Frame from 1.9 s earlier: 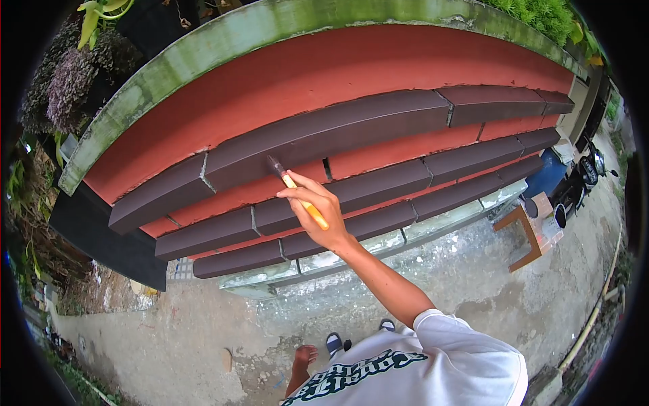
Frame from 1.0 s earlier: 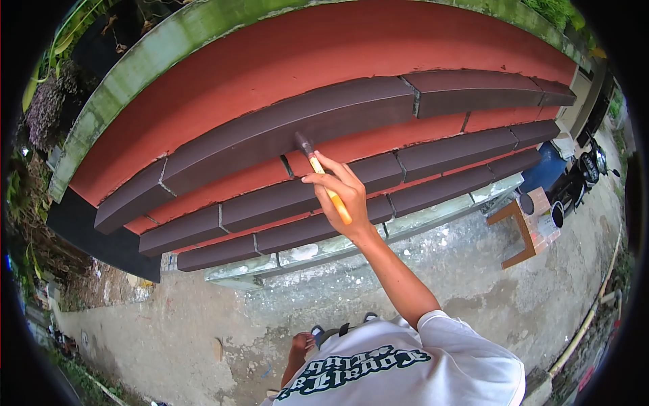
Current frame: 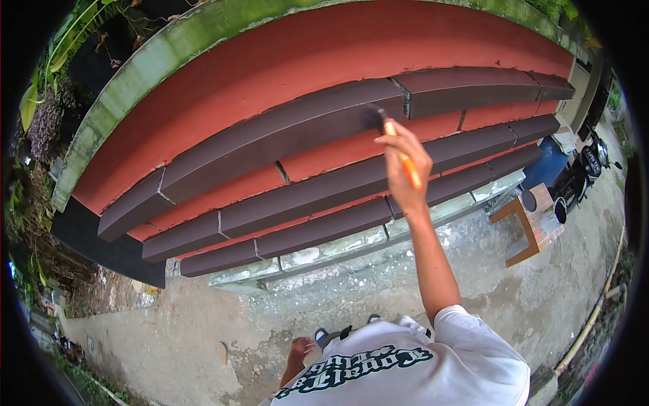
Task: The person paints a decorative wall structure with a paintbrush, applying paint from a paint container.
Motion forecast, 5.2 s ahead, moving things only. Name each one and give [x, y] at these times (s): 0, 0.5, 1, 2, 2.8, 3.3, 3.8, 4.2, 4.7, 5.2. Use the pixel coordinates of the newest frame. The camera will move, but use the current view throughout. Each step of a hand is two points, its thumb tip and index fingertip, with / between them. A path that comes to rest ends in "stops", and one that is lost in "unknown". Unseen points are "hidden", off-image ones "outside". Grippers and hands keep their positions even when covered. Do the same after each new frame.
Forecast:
paintbrush with orange-tipped wooden handle: [396, 143] [312, 167] [383, 151] [257, 184] [211, 217] [174, 233] [300, 185] [211, 210] [408, 151] [440, 237]
left hand: [305, 338]/[310, 338] [305, 343]/[310, 343] [285, 347]/[290, 346] [255, 350]/[259, 349] [246, 355]/[251, 355] [249, 353]/[253, 352] [248, 349]/[252, 348] [273, 357]/[272, 354] [279, 336]/[284, 336] [294, 352]/[298, 352]
right hand: [390, 147]/[381, 139] [305, 173]/[297, 166] [376, 150]/[368, 143] [254, 187]/[247, 184] [210, 220]/[202, 216] [176, 242]/[168, 240] [294, 182]/[288, 175] [210, 220]/[203, 217] [403, 150]/[398, 145] [437, 231]/[435, 225]

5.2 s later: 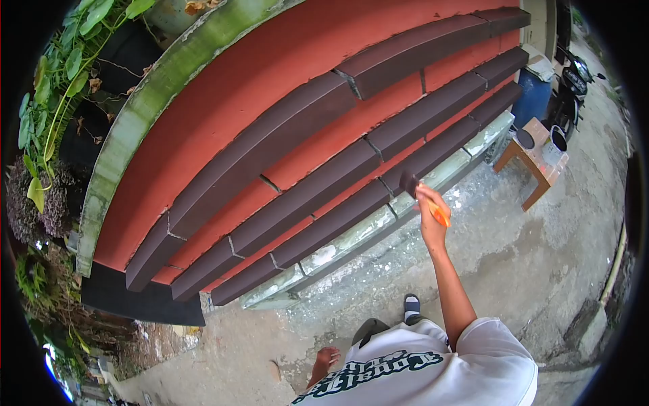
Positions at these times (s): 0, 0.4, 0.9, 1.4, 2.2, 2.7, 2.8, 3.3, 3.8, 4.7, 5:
paintbrush with orange-tipped wooden handle: [426, 199] [481, 300] [528, 332] [596, 287] [615, 183] [598, 140] [590, 135] [556, 143] [558, 141] [575, 97] [563, 90]
left hand: [332, 348]/[337, 347] [348, 339]/[353, 338] [385, 339]/[390, 340] [460, 291]/[462, 292] [507, 240]/[507, 244] [538, 168]/[539, 171] [534, 183]/[534, 185] [569, 242]/[566, 248] [569, 235]/[567, 240] [555, 222]/[554, 223] [551, 250]/[549, 249]
right hand: [421, 195]/[418, 189] [479, 298]/[478, 292] [533, 329]/[527, 324] [599, 284]/[595, 280] [616, 181]/[613, 179] [599, 140]/[596, 138] [591, 135]/[587, 132] [555, 140]/[554, 140] [555, 138]/[554, 138] [579, 96]/[574, 95] [567, 88]/[561, 87]

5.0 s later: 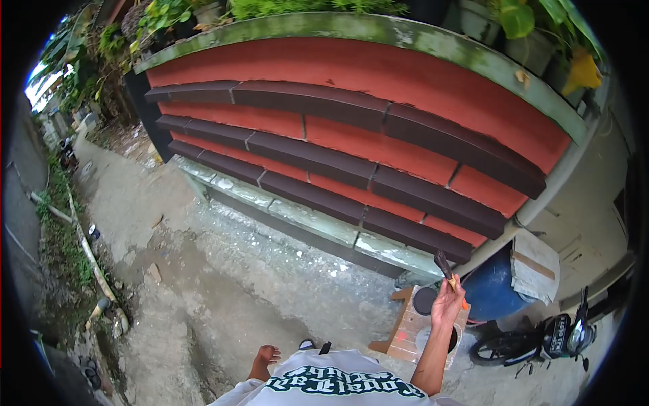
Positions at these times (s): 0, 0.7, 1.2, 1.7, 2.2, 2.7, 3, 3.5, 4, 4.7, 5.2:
paintbrush with orange-tipped wooden handle: [451, 280] [286, 202] [227, 142] [217, 118] [190, 86] [203, 69] [208, 68] [208, 70] [218, 67] [214, 69] [206, 70]
left hand: [275, 348]/[279, 348] [236, 360]/[240, 358] [201, 315]/[205, 314] [182, 282]/[186, 283] [158, 225]/[161, 226] [166, 231]/[169, 235] [165, 225]/[168, 228] [174, 218]/[178, 221] [175, 217]/[178, 220] [169, 199]/[172, 202] [166, 200]/[169, 204]
right hand: [459, 285]/[455, 275] [286, 203]/[289, 194] [228, 141]/[230, 139] [216, 116]/[220, 115] [188, 85]/[192, 84] [199, 63]/[207, 68] [205, 61]/[211, 67] [206, 68]/[210, 71] [215, 66]/[219, 70] [213, 71]/[215, 69] [204, 71]/[208, 69]

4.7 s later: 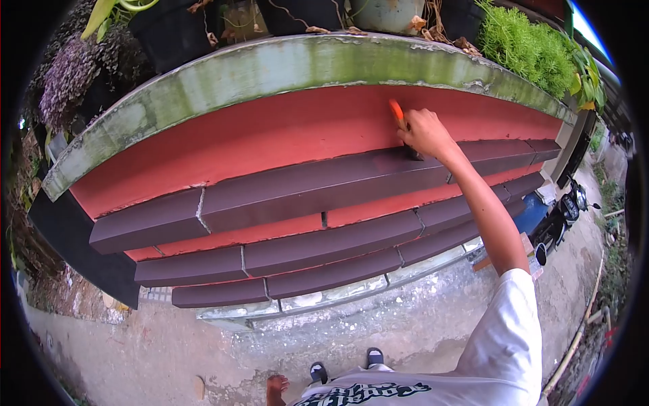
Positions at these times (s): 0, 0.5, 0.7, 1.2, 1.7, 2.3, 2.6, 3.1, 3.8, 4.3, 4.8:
paintbrush with orange-tipped wooden handle: [405, 129] [368, 131] [356, 132] [316, 137] [272, 145] [207, 163] [186, 168] [201, 161] [241, 152] [289, 141] [363, 131]
left hand: [279, 375]/[284, 376] [267, 379]/[275, 380] [264, 379]/[271, 381] [262, 382]/[269, 383] [266, 386]/[272, 386] [265, 393]/[272, 392] [265, 395]/[272, 394] [262, 394]/[268, 393] [265, 390]/[271, 389] [266, 386]/[272, 386] [271, 379]/[277, 380]
right hand: [401, 132]/[410, 129] [364, 134]/[374, 128] [351, 136]/[362, 130] [312, 143]/[324, 138] [267, 153]/[279, 146] [203, 171]/[215, 166] [183, 176]/[194, 171] [197, 163]/[208, 169] [236, 155]/[248, 162] [284, 143]/[296, 151] [358, 130]/[368, 138]

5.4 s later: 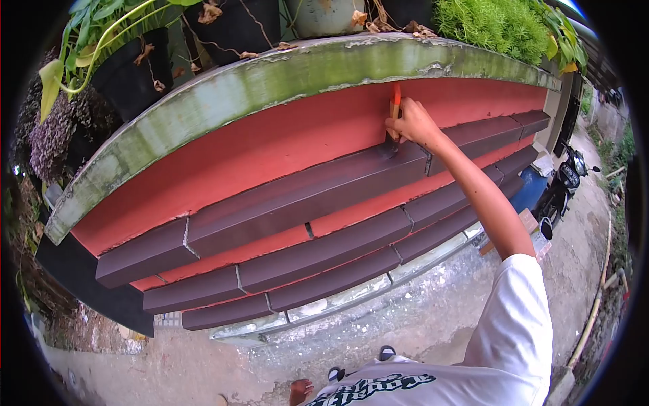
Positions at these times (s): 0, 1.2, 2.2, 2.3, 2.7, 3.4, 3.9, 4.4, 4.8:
paintbrush with orange-tipped wooden handle: [396, 119] [406, 117] [418, 120] [430, 121] [388, 132] [379, 136] [336, 144] [336, 146] [374, 135]
left hand: [304, 379]/[308, 380] [306, 381]/[311, 380] [296, 374]/[300, 374] [294, 374]/[298, 374] [296, 378]/[301, 378] [289, 378]/[294, 379] [283, 385]/[287, 385] [274, 388]/[279, 389] [275, 390]/[279, 390]
right hand: [390, 121]/[399, 127] [403, 121]/[412, 117] [410, 121]/[417, 121] [421, 121]/[428, 121] [378, 129]/[389, 131] [371, 133]/[380, 128] [325, 146]/[333, 141] [330, 151]/[339, 147] [366, 133]/[378, 130]

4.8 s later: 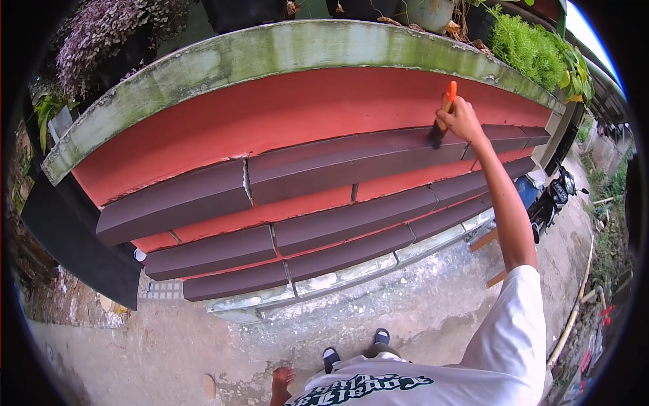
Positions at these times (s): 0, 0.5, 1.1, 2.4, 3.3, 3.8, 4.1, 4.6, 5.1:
paintbrush with orange-tipped wooden handle: [443, 115] [379, 117] [391, 111] [392, 113] [357, 115] [343, 124] [358, 127] [380, 119] [262, 131]
left hand: [286, 366]/[290, 367] [292, 370]/[296, 370] [298, 366]/[302, 367] [301, 370]/[305, 370] [261, 362]/[265, 363] [254, 355]/[258, 356] [252, 356]/[255, 356] [252, 351]/[256, 352] [254, 362]/[257, 361]
right hand: [438, 112]/[446, 112] [374, 112]/[376, 116] [388, 112]/[394, 117] [388, 115]/[391, 121] [350, 121]/[355, 116] [330, 133]/[337, 133] [357, 129]/[358, 129] [368, 126]/[377, 126] [252, 136]/[259, 138]

